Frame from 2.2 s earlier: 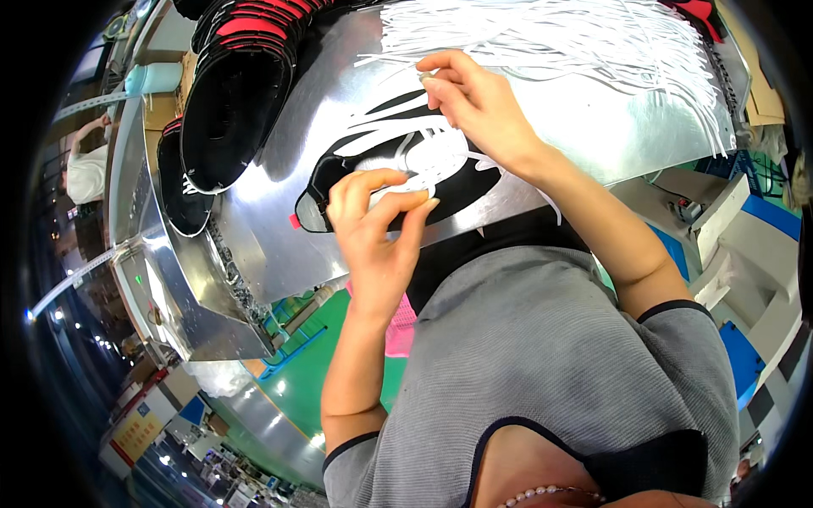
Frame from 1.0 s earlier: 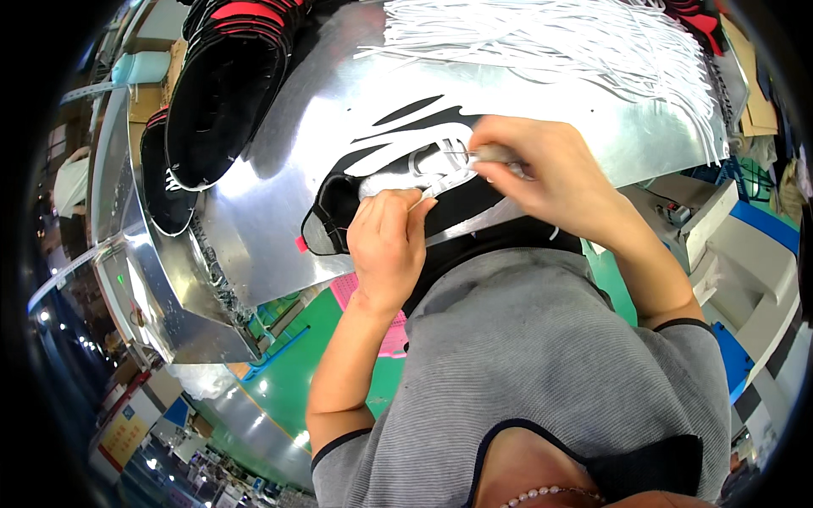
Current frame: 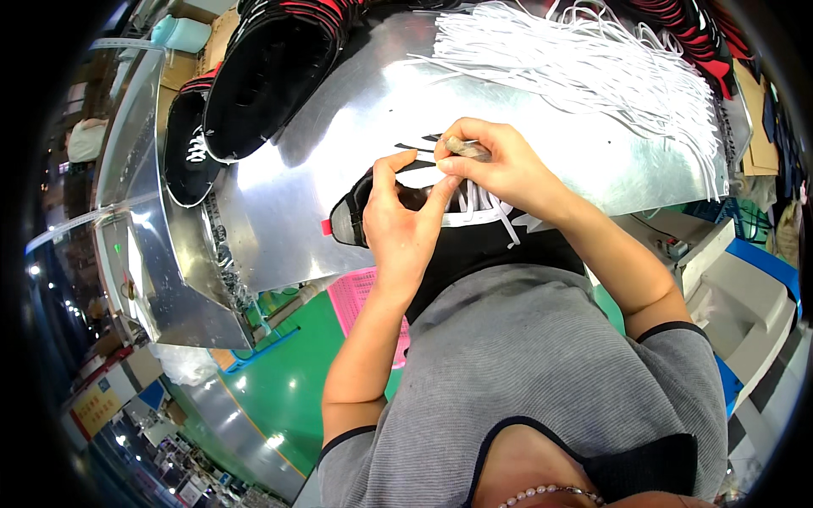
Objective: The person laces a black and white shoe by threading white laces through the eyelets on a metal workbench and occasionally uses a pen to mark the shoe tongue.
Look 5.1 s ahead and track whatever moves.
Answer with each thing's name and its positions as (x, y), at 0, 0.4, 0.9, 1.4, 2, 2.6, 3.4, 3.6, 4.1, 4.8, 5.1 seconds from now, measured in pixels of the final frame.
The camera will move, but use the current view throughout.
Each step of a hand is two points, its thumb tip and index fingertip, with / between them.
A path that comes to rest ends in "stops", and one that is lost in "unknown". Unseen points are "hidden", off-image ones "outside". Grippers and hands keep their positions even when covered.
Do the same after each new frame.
black and white shoe upper: (438, 197) (440, 194) (436, 181) (439, 171) (427, 178) (412, 147) (419, 163) (419, 161) (419, 162) (417, 176) (419, 195)
white shoelace: (476, 198) (476, 202) (454, 183) (459, 164) (453, 162) (451, 139) (450, 152) (448, 151) (456, 149) (451, 179) (436, 194)
lacing hook tool: (462, 149) (478, 176) (468, 159) (521, 150) (504, 174) (501, 172) (488, 146) (480, 146) (486, 182) (530, 188) (516, 179)
left hand: (453, 181)/(418, 165) (452, 187)/(414, 163) (423, 184)/(397, 152) (412, 197)/(384, 157) (442, 195)/(434, 177) (447, 188)/(442, 174) (453, 194)/(434, 171) (452, 186)/(433, 168) (448, 178)/(428, 169) (438, 209)/(435, 205) (434, 219)/(437, 216)
right hand: (442, 163)/(441, 156) (479, 182)/(484, 169) (476, 168)/(474, 155) (493, 170)/(511, 152) (493, 183)/(503, 176) (471, 193)/(478, 183) (460, 158)/(455, 151) (454, 154)/(454, 145) (486, 187)/(495, 178) (520, 197)/(529, 175) (461, 204)/(455, 189)

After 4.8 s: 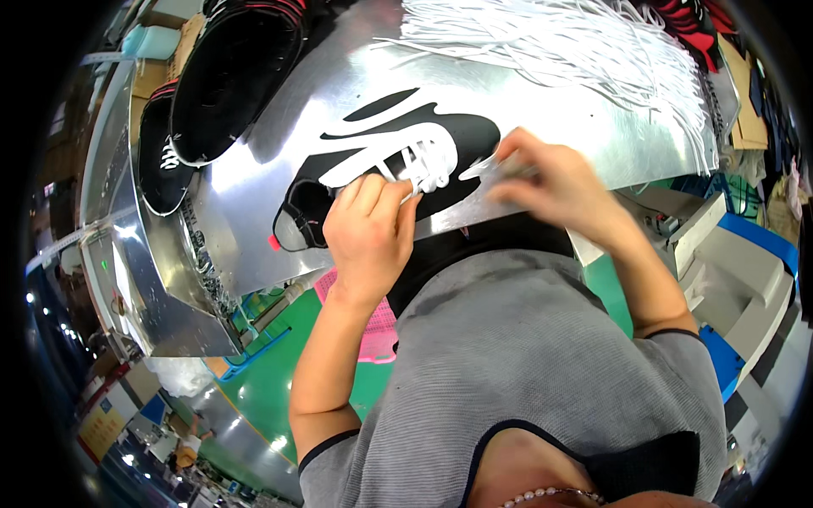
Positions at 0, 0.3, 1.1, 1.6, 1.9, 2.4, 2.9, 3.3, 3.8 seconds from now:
black and white shoe upper: (386, 163) (389, 185) (390, 183) (388, 185) (384, 182) (390, 174) (395, 180) (396, 176) (392, 167)
white shoelace: (423, 163) (406, 183) (413, 185) (415, 174) (421, 178) (407, 186) (427, 172) (405, 184) (404, 158)
lacing hook tool: (508, 166) (492, 157) (446, 132) (426, 120) (441, 141) (445, 134) (450, 127) (414, 182) (495, 185)
left hand: (412, 196)/(407, 191) (408, 206)/(410, 202) (392, 174)/(357, 141) (388, 157)/(362, 143) (409, 166)/(373, 148) (396, 172)/(374, 145) (406, 175)/(360, 134) (403, 186)/(375, 143) (372, 189)/(336, 155)
right hand: (498, 177)/(506, 152) (435, 188)/(427, 172) (422, 154)/(414, 146) (403, 142)/(400, 131) (428, 149)/(434, 138) (406, 165)/(406, 147) (434, 132)/(433, 120) (423, 180)/(408, 172) (452, 200)/(447, 188)

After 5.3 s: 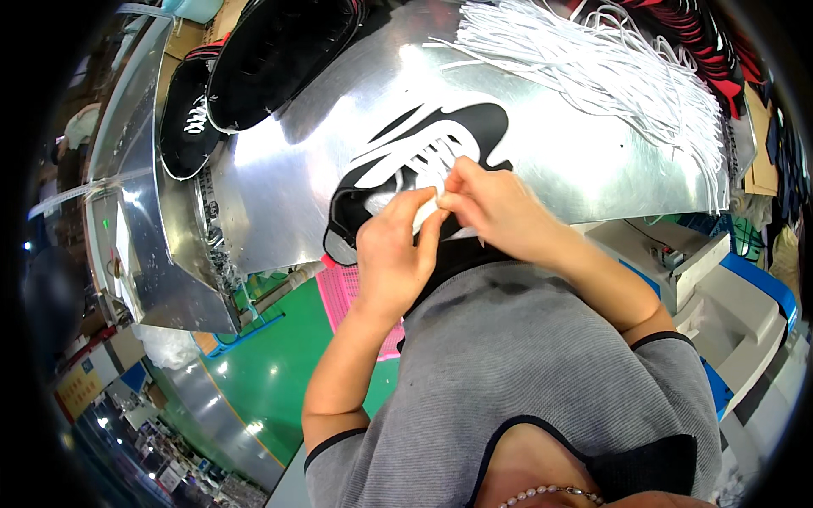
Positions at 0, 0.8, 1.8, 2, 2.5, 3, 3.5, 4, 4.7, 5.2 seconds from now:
black and white shoe upper: (417, 175) (432, 184) (200, 110) (197, 121) stops
white shoelace: (434, 159) (458, 174) (205, 94) (198, 120) stops
lacing hook tool: hidden (489, 128) (525, 45) (486, 53) outside (461, 178) (457, 141) (478, 153) (466, 152) (492, 155)
black and white shoe upper: (280, 61) (280, 61) (280, 61) (277, 56) (323, 197) (391, 176) (387, 147) (402, 147) (395, 168) (375, 175)
white shoelace: hidden hidden hidden hidden outside (460, 222) (439, 167) (445, 147) (448, 183) (440, 186)
left hand: (440, 211)/(432, 191) (389, 279)/(369, 270) (214, 107)/(219, 97) (236, 122)/(225, 119) (442, 220)/(435, 185) (341, 185)/(329, 176) (385, 131)/(427, 141) (402, 137)/(442, 137) (427, 151)/(433, 148) (422, 174)/(428, 161)
right hand: (452, 198)/(461, 192) (472, 138)/(472, 118) (515, 47)/(516, 40) (475, 56)/(481, 45) outside (443, 185)/(434, 187) (433, 143)/(423, 134) (446, 156)/(443, 157) (461, 159)/(466, 150) (446, 154)/(450, 134)

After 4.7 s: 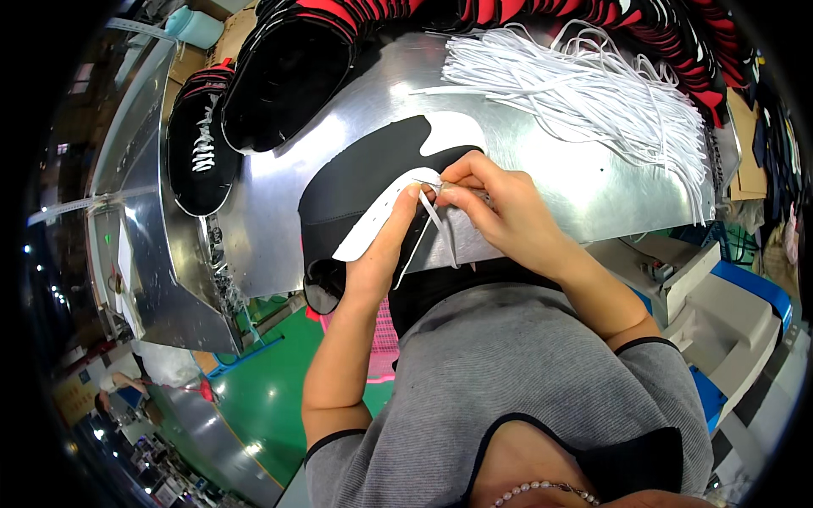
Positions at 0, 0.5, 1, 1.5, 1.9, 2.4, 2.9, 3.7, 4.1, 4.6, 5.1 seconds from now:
lacing hook tool: (451, 188) (474, 189) (497, 191) (518, 158) (436, 127) (429, 119) (472, 205) (457, 147) (464, 190) (452, 203) (561, 168)
black and white shoe upper: (387, 203) (369, 208) (407, 203) (377, 198) (386, 196) (390, 195) (401, 156) (397, 197) (399, 192) (402, 194) (391, 209)
white shoelace: (436, 216) (430, 217) (471, 221) (434, 217) (440, 225) (444, 222) (445, 187) (448, 183) (432, 160) (436, 157) (456, 200)
left hand: (416, 187)/(422, 184) (412, 207)/(418, 194) (391, 210)/(401, 189) (366, 180)/(381, 176) (400, 174)/(400, 178) (390, 210)/(392, 206) (415, 193)/(405, 175) (426, 207)/(412, 196) (430, 191)/(411, 199) (427, 203)/(417, 194) (411, 235)/(426, 214)
right hand: (447, 195)/(452, 185) (434, 189)/(438, 170) (504, 195)/(493, 181) (517, 167)/(506, 150) (436, 137)/(434, 121) (429, 134)/(431, 112) (449, 230)/(455, 230) (428, 162)/(423, 151) (460, 196)/(463, 185) (456, 210)/(461, 201) (526, 191)/(523, 182)

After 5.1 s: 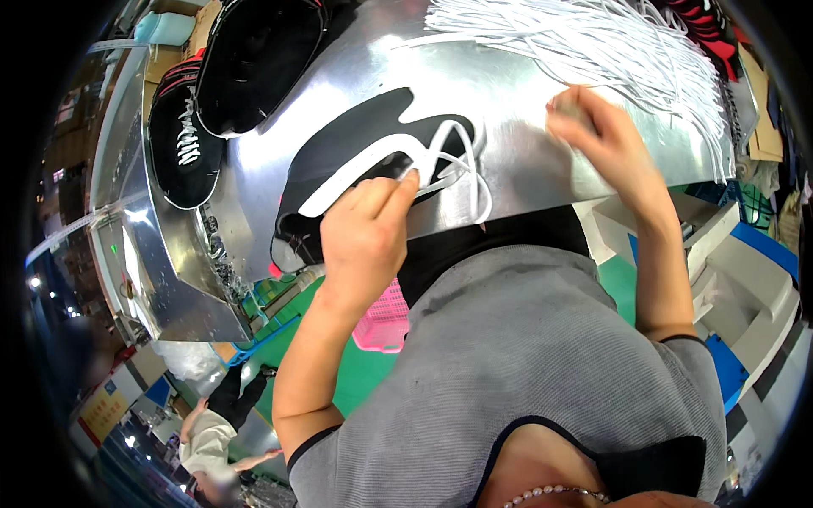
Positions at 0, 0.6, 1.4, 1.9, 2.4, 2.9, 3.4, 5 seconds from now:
lacing hook tool: (568, 112) (505, 116) (547, 97) (558, 87) (487, 100) (465, 129) (467, 134) (465, 74)
black and white shoe upper: (375, 171) (383, 169) (414, 142) (411, 136) (400, 147) (416, 145) (422, 145) (407, 136)
white shoelace: (451, 155) (443, 200) (287, 198) (460, 137) (462, 162) (478, 188) (487, 183) (463, 143)
left hand: (404, 198)/(418, 173) (409, 179)/(409, 170) (190, 257)/(190, 257) (408, 142)/(403, 126) (417, 119)/(413, 141) (441, 136)/(433, 129) (438, 135)/(432, 139) (435, 176)/(427, 170)
right hand: (529, 139)/(526, 130) (463, 144)/(491, 115) (511, 104)/(527, 102) (521, 90)/(517, 91) (458, 117)/(453, 100) (452, 139)/(456, 115) (475, 138)/(479, 136) (473, 88)/(462, 70)

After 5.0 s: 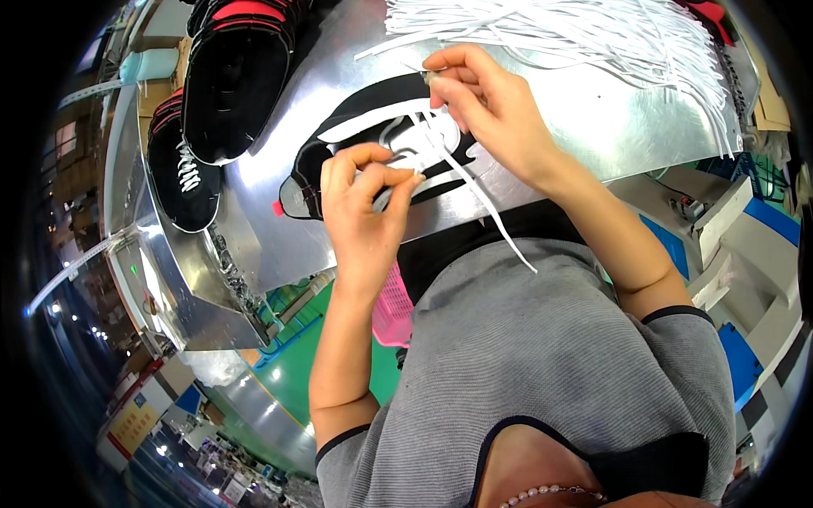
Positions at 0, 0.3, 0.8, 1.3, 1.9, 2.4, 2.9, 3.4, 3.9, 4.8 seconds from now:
lacing hook tool: (429, 76) (450, 161) (425, 151) (424, 159) (431, 108) (432, 142) (458, 125) (483, 109) (490, 155) (476, 114)
black and white shoe upper: (381, 146) (391, 138) (399, 144) (407, 157) (397, 163) (397, 167) (402, 155) (403, 148) (403, 140) (397, 137)
white shoelace: (438, 146) (423, 126) (414, 130) (452, 211) (439, 161) (439, 174) (432, 209) (442, 145) (442, 127) (436, 120)
left hand: (414, 182)/(405, 178) (414, 166)/(390, 159) (424, 172)/(412, 161) (419, 198)/(424, 190) (416, 163)/(370, 131) (406, 162)/(371, 142) (402, 170)/(382, 143) (382, 172)/(367, 131) (433, 166)/(420, 158) (443, 155)/(419, 144)
right hand: (438, 90)/(427, 72) (454, 168)/(454, 147) (427, 159)/(436, 141) (436, 170)/(429, 157) (403, 132)/(406, 128) (435, 149)/(435, 136) (407, 160)/(406, 137) (463, 113)/(477, 104) (458, 165)/(476, 173) (454, 119)/(462, 95)

